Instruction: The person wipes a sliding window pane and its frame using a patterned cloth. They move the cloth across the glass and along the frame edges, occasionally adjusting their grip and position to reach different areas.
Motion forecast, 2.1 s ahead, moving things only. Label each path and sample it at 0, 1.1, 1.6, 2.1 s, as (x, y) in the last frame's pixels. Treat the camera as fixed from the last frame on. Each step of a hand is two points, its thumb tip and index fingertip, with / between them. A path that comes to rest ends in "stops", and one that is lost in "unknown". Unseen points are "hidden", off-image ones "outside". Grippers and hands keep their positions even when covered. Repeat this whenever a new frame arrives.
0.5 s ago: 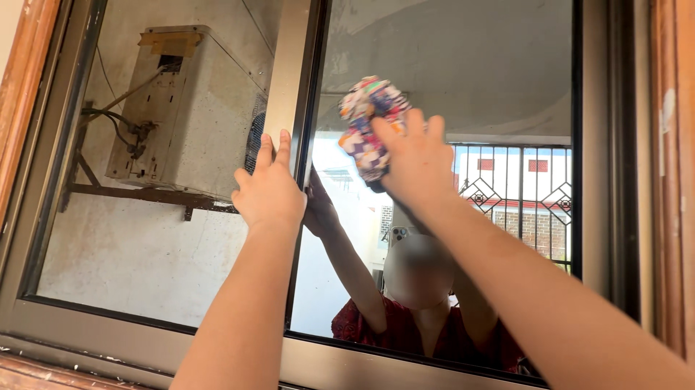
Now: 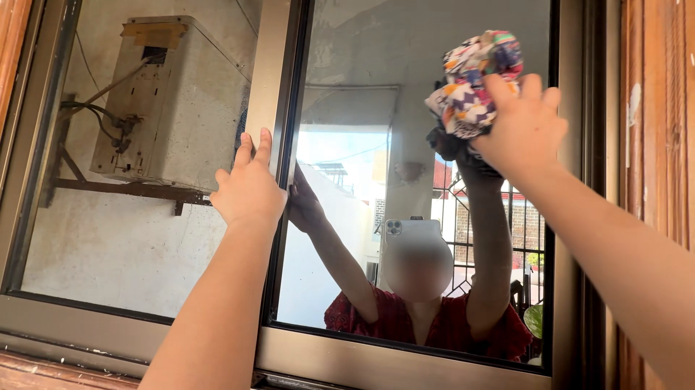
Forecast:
colorful patterned cloth: (476, 85) (451, 130) (318, 171) (298, 188)
left hand: (282, 191)/(264, 134) (273, 208)/(269, 153) (278, 217)/(272, 157) (291, 221)/(269, 161)
right hand: (478, 147)/(489, 85) (432, 178)/(459, 131) (319, 218)/(317, 169) (303, 242)/(292, 191)

